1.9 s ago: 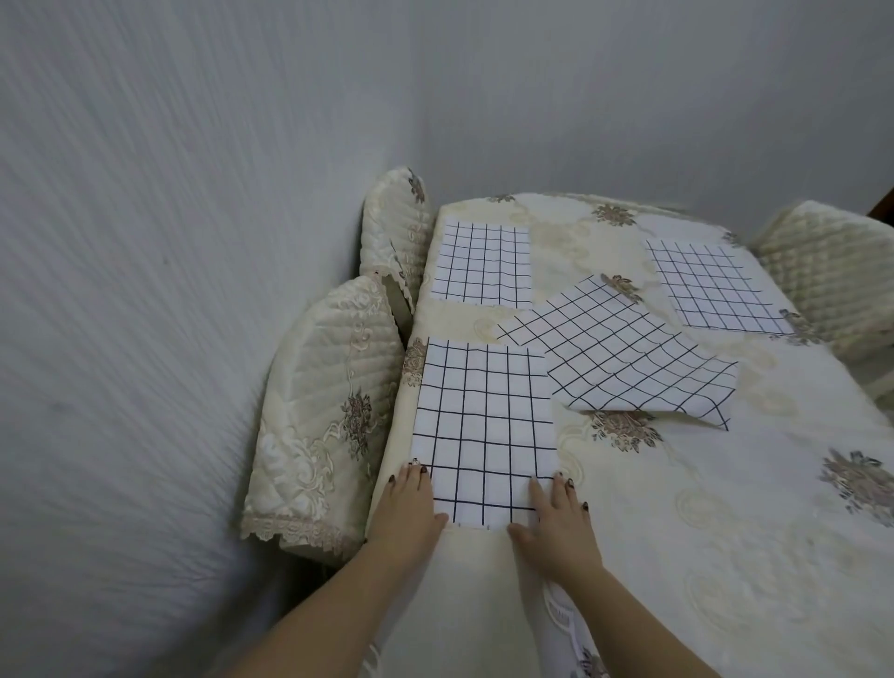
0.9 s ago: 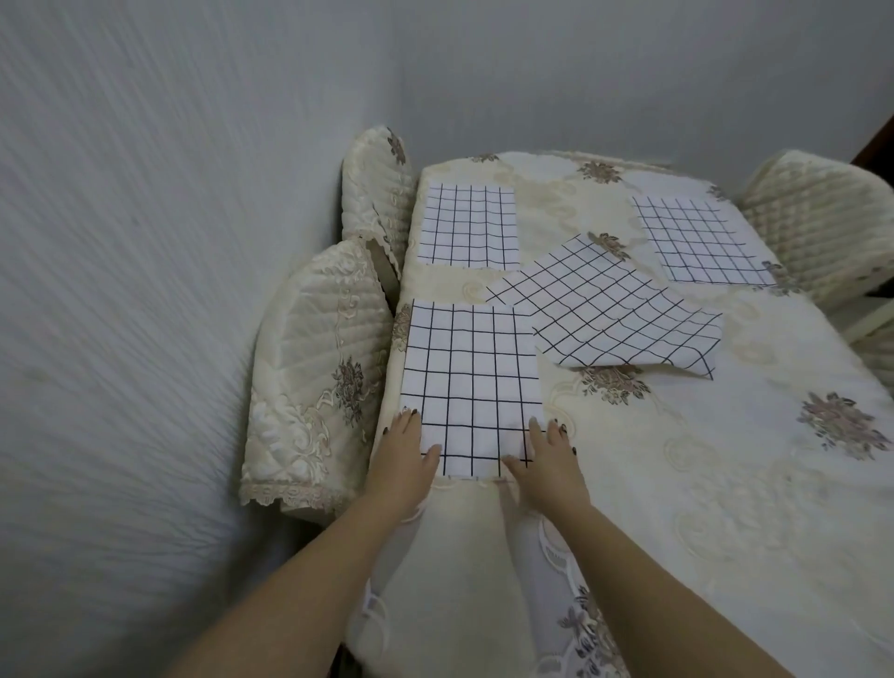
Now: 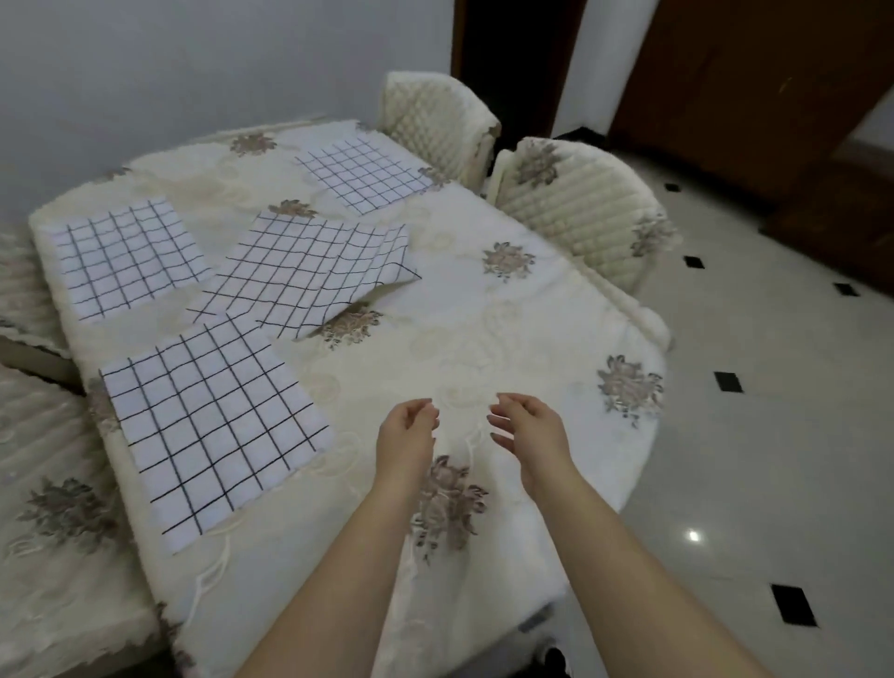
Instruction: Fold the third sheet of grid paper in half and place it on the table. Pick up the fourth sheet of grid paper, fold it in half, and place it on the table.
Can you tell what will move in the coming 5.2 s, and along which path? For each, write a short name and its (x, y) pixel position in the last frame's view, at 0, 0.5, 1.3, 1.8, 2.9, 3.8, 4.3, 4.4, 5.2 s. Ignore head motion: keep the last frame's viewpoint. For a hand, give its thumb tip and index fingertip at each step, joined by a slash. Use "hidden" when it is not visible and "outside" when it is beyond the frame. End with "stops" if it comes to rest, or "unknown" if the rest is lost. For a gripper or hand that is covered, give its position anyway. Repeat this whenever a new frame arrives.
white grid-patterned sheet: (300, 271) (300, 271) (300, 271) (300, 271) (300, 271) (362, 263) (445, 242) (463, 233) (493, 181)
left hand: (428, 407)/(432, 402) (624, 397)/(623, 393) (650, 359)/(657, 360) (564, 298)/(564, 299) (398, 289)/(396, 288) (432, 258)/(437, 260) (477, 207)/(494, 207) (482, 183)/(497, 181) (483, 57)/(491, 63)
right hand: (503, 399)/(497, 397) (694, 400)/(689, 401) (721, 365)/(719, 365) (619, 287)/(614, 285) (418, 259)/(419, 251) (446, 249)/(450, 252) (491, 198)/(491, 207) (497, 176)/(496, 183) (506, 45)/(515, 50)

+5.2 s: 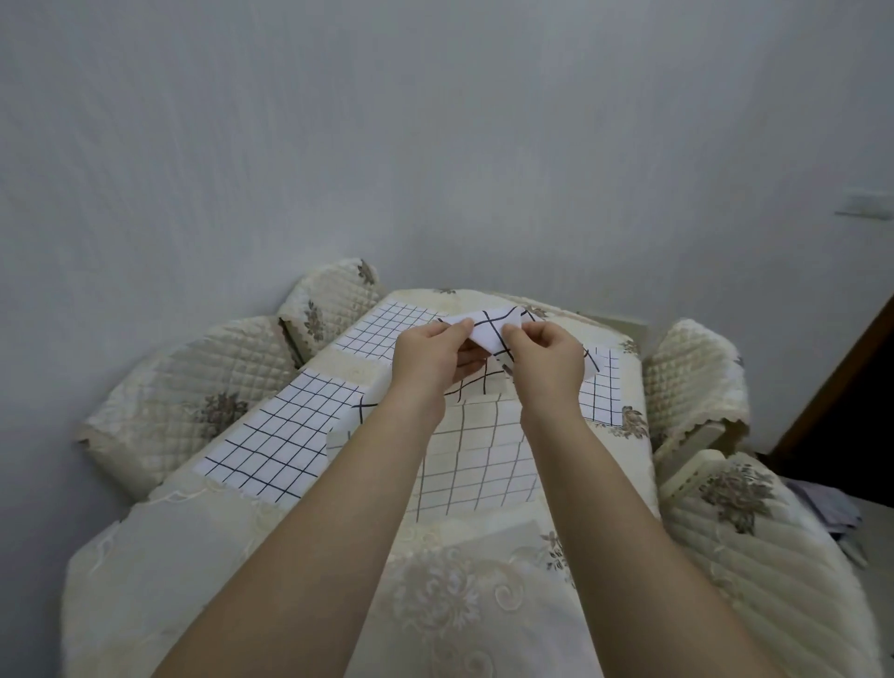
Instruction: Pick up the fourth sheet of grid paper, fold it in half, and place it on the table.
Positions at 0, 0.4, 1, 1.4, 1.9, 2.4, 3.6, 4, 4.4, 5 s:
white grid-patterned sheet: (472, 426) (451, 469) (446, 508) (438, 476) (441, 465) (441, 465) (444, 472) (463, 477) (470, 493) (507, 530)
left hand: (469, 324)/(478, 332) (446, 378)/(451, 382) (439, 420)/(443, 423) (425, 392)/(436, 395) (426, 396)/(435, 401) (397, 472)/(406, 473) (379, 541)/(382, 545) (434, 567)/(435, 570) (433, 556)/(434, 565) (425, 570)/(423, 566)
right hand: (506, 327)/(506, 334) (477, 380)/(475, 388) (465, 423)/(463, 429) (448, 392)/(446, 398) (458, 396)/(452, 403) (457, 479)/(452, 484) (449, 551)/(436, 572) (433, 551)/(430, 568) (448, 584)/(443, 583) (554, 655)/(567, 659)

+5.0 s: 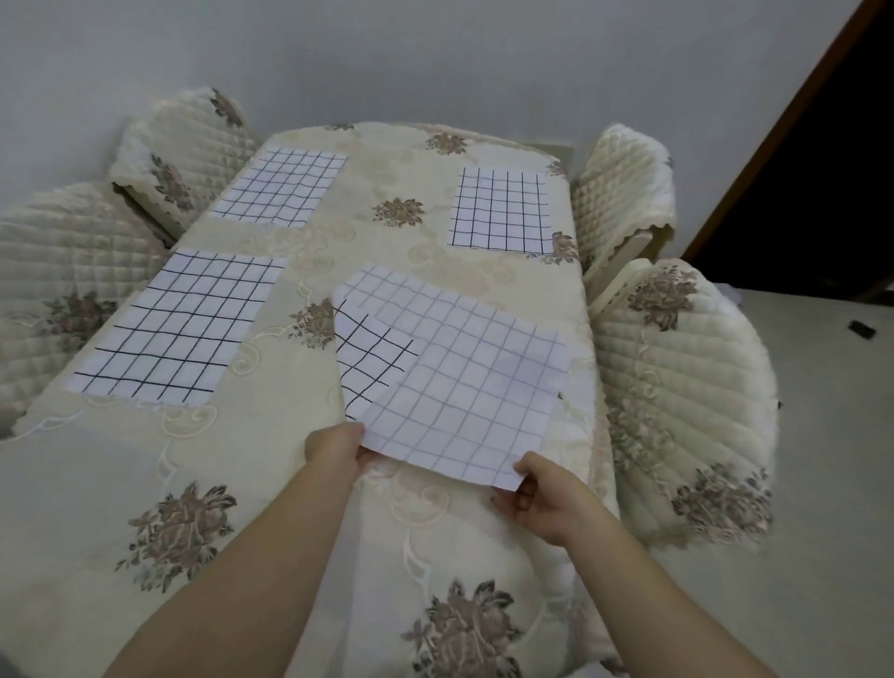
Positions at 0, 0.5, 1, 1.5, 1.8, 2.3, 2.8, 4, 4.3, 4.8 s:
white grid-patterned sheet: (450, 377) (470, 383) (478, 390) (477, 390) (495, 388) (515, 384) (527, 403) (533, 409) (527, 388) (524, 327)
left hand: (370, 432)/(367, 428) (337, 438)/(338, 434) (323, 406)/(315, 397) (335, 380)/(328, 383) (426, 383)/(422, 391) (566, 446)/(567, 454) (596, 495)/(611, 484) (463, 455)/(466, 455) (450, 412)/(453, 413) (453, 270)/(451, 273)
right hand: (505, 474)/(517, 475) (558, 473)/(549, 467) (578, 480)/(575, 477) (564, 487)/(564, 487) (568, 461)/(571, 456) (575, 465)/(577, 457) (593, 472)/(586, 475) (602, 502)/(601, 498) (596, 466)/(601, 467) (615, 304)/(614, 306)

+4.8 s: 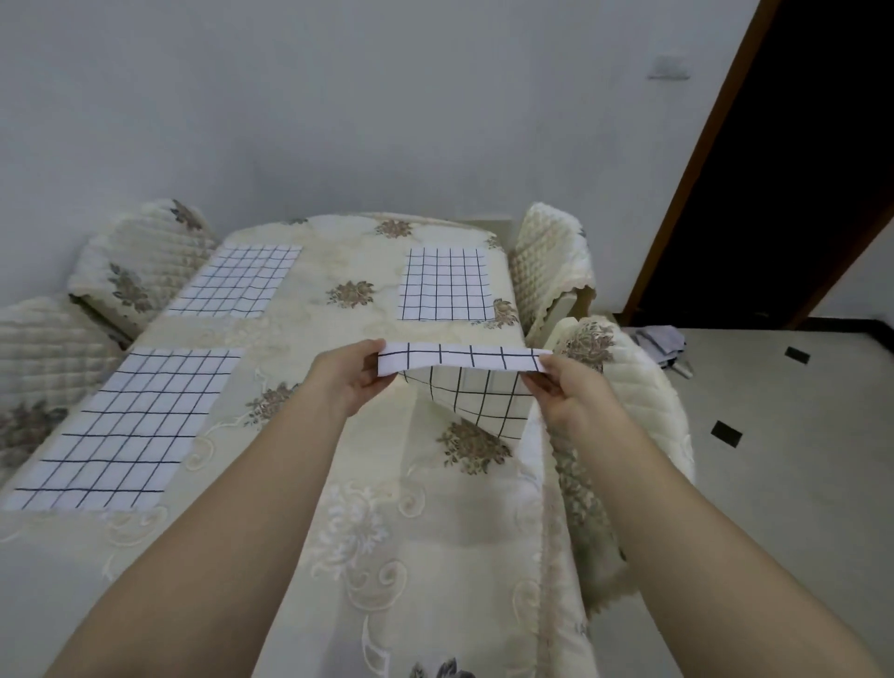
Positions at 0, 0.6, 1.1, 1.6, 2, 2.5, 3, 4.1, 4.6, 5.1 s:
white grid-patterned sheet: (465, 387) (445, 279) (443, 289) (445, 376) (447, 412) (450, 431) stops
left hand: (387, 345)/(384, 348) (381, 197)/(381, 201) (377, 242)/(377, 244) (379, 375)/(384, 374) (384, 447)/(385, 449) (379, 497)/(380, 497) (378, 510)/(379, 511) (423, 518)/(411, 483) (427, 518)/(413, 478) (422, 520)/(408, 487)
right hand: (535, 359)/(533, 362) (526, 211)/(523, 213) (521, 253)/(520, 255) (521, 379)/(520, 377) (518, 463)/(516, 459) (515, 506)/(517, 502) (518, 515)/(518, 515) (466, 516)/(472, 475) (471, 510)/(480, 470) (475, 518)/(492, 479)

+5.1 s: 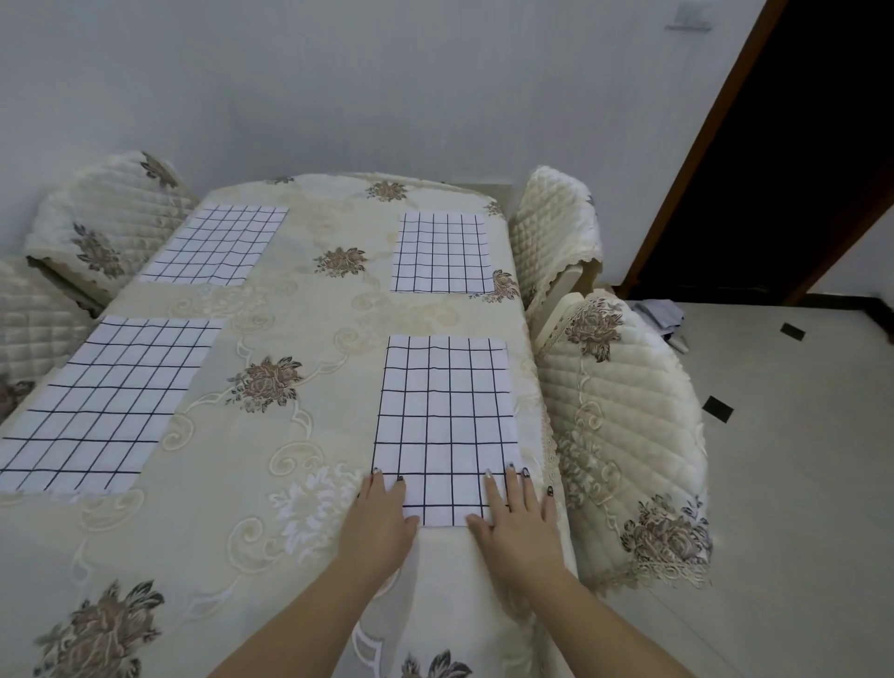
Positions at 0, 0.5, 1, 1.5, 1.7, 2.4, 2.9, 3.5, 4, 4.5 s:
left hand: (416, 509)/(401, 474) (431, 522)/(433, 499) (424, 481)/(412, 446) (414, 392)/(412, 365) (422, 378)/(423, 349) (430, 379)/(408, 346) (437, 402)/(417, 363) (423, 473)/(412, 438) (420, 495)/(396, 448) (386, 520)/(364, 478)
right hand: (472, 509)/(490, 466) (442, 523)/(446, 472) (466, 487)/(486, 451) (457, 390)/(462, 365) (441, 367)/(440, 348) (468, 373)/(476, 348) (463, 401)/(471, 371) (454, 475)/(470, 434) (466, 492)/(480, 449) (474, 508)/(497, 466)

